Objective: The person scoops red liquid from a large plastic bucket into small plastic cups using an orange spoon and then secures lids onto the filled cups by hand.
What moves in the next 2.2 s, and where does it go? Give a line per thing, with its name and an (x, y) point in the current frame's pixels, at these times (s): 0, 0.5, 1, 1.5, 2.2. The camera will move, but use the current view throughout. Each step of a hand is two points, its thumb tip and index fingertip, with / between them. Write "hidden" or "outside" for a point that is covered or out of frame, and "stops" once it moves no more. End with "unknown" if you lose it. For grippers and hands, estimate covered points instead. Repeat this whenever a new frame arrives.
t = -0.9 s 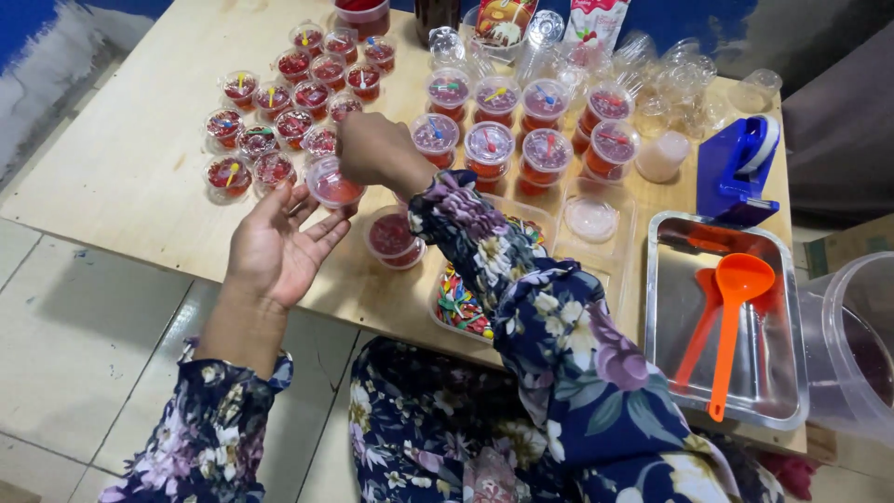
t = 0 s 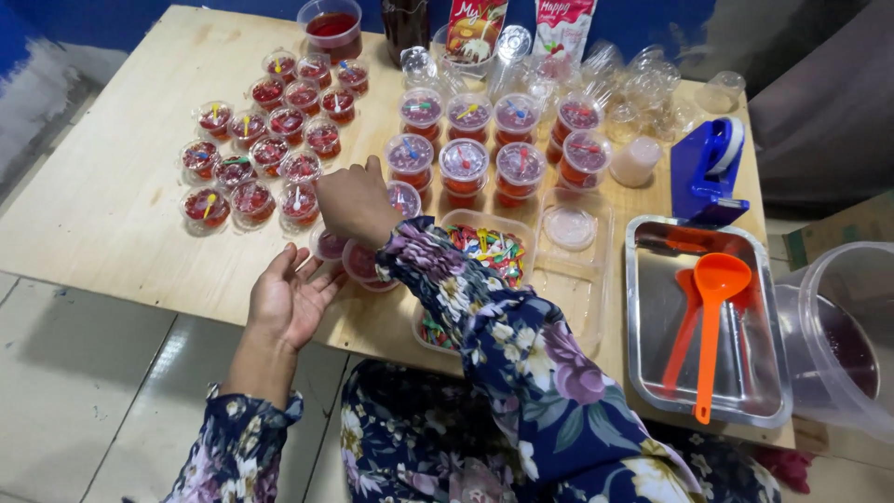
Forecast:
stack of empty translucent plastic cups: (637, 161) (647, 164) (654, 167) (664, 162) (717, 192)
left hand: (288, 241)/(303, 246) (313, 261)/(322, 222) (636, 138)/(627, 155) (664, 119)/(664, 139) (707, 182)/(673, 170)
right hand: (338, 206)/(334, 209) (565, 163)/(553, 151) (683, 161)/(673, 139) (687, 166)/(682, 132) (759, 224)/(748, 177)

